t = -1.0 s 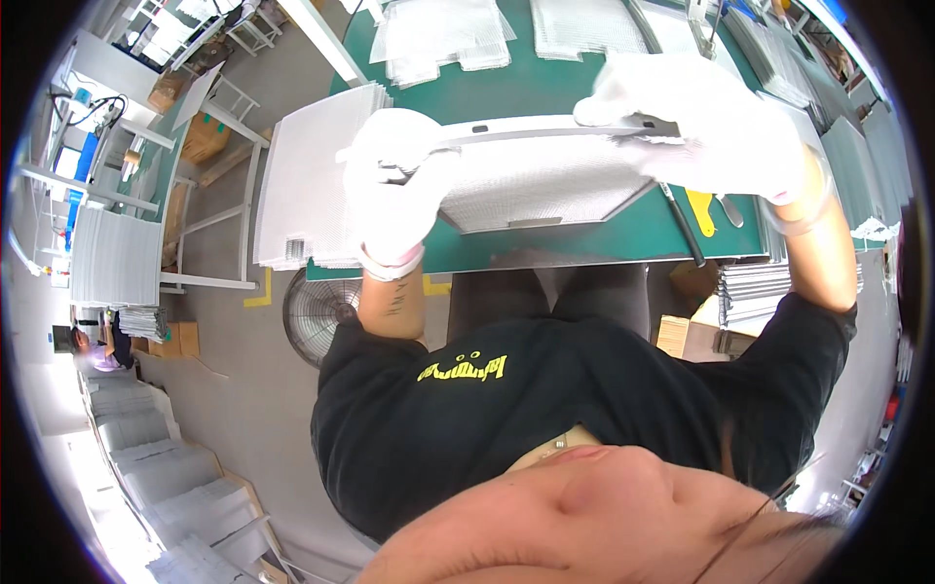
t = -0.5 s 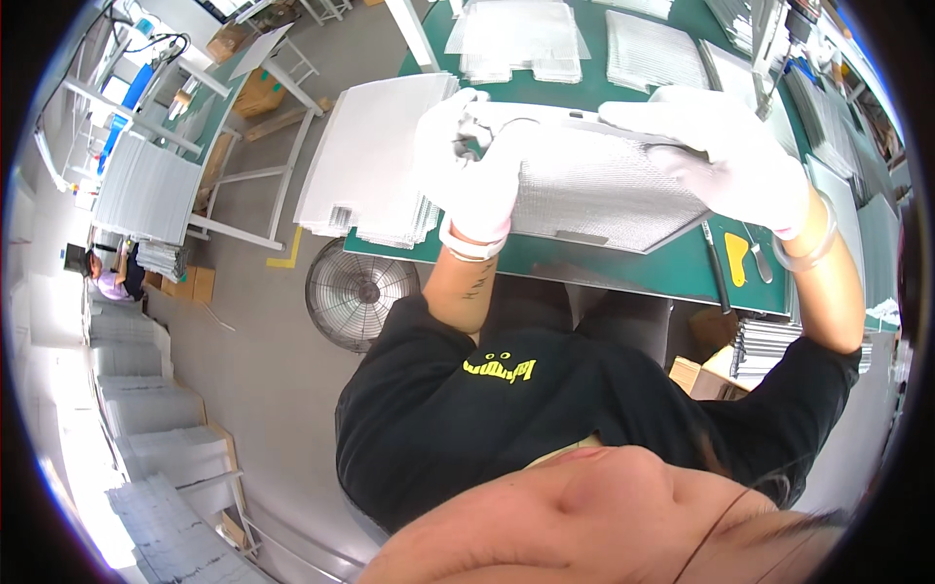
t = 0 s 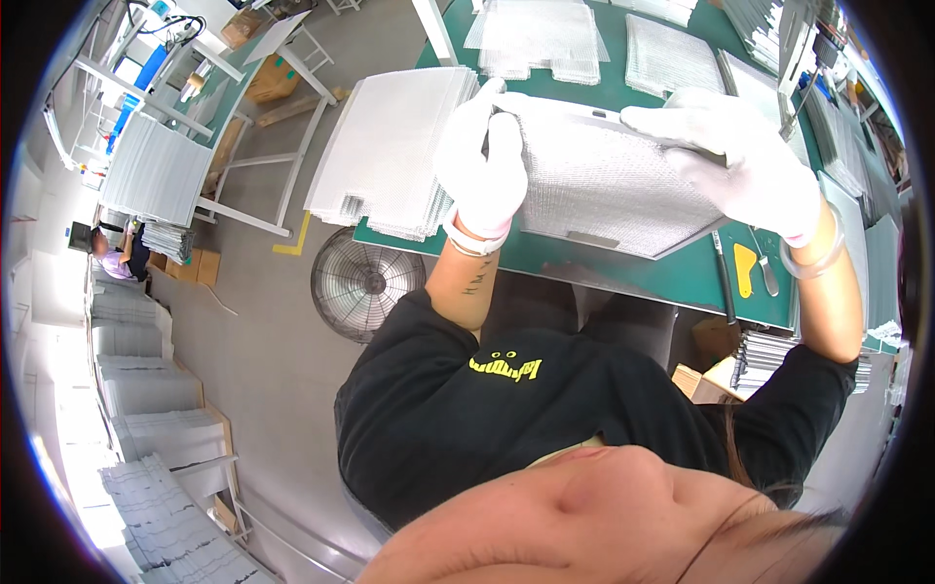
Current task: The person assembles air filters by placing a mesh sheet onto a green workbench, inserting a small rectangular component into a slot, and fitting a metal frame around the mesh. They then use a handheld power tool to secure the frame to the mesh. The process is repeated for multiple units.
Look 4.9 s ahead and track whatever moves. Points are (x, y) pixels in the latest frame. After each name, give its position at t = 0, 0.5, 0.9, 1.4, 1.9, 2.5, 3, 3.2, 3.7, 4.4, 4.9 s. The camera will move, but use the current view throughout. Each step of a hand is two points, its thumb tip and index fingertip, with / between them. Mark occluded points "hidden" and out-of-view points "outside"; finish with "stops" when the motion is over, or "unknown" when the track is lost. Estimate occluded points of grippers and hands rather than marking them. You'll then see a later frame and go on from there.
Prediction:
metal-framed mesh filter: (602, 178) (601, 179) (624, 179) (606, 173) (627, 166) (619, 163) (618, 164) (621, 165) (637, 153) (631, 152) (632, 143)
black-handled mallet with yellow tip: (722, 266) (722, 266) (722, 266) (735, 253) (734, 290) (829, 272) (851, 286) (818, 260) (868, 290) (728, 255) (728, 255)
left hand: (504, 117)/(486, 81) (510, 120)/(497, 97) (495, 103)/(481, 74) (702, 216)/(732, 210) (706, 195)/(721, 192) (727, 216)/(730, 184) (731, 218)/(737, 188) (738, 216)/(731, 198) (732, 226)/(737, 202) (737, 223)/(734, 208) (743, 206)/(738, 196)
right hand: (681, 157)/(637, 121) (678, 161)/(637, 119) (781, 196)/(787, 173) (721, 278)/(729, 253) (686, 297)/(714, 268) (800, 325)/(824, 281) (824, 329)/(833, 281) (819, 325)/(827, 281) (820, 338)/(839, 294) (825, 102)/(838, 79) unknown

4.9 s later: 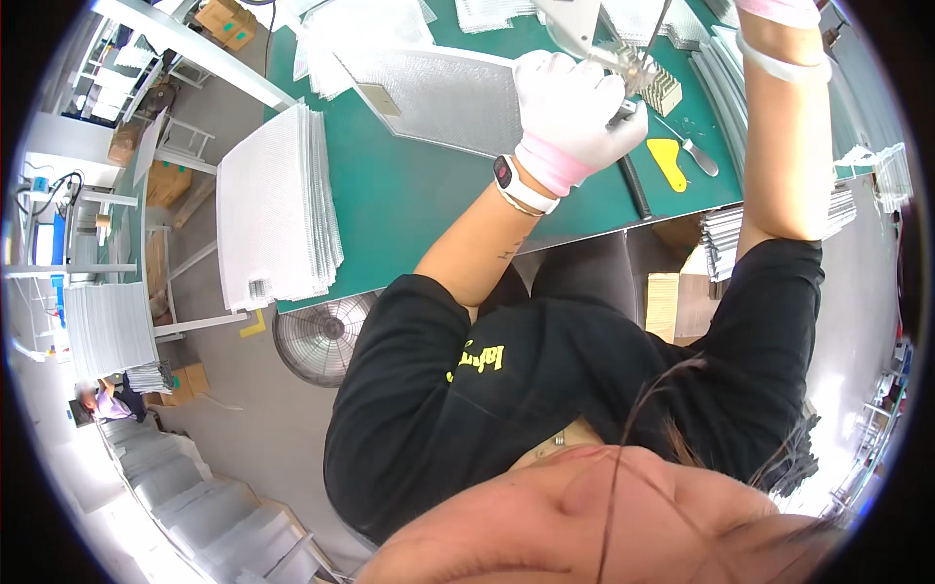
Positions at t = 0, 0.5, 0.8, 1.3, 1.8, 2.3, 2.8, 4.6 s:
metal-framed mesh filter: (467, 101) (467, 99) (468, 97) (476, 104) (457, 120) (473, 219) (567, 288) (547, 264)
power screwdriver with gray feeder mount: hidden (606, 28) (586, 28) (639, 56) (573, 10) (568, 26) (584, 88) outside
left hand: (629, 106)/(616, 100) (631, 111)/(625, 102) (628, 113)/(623, 108) (619, 120)/(621, 106) (601, 163)/(594, 161) (455, 259)/(434, 235) (573, 256)/(553, 250) (545, 221)/(532, 195)

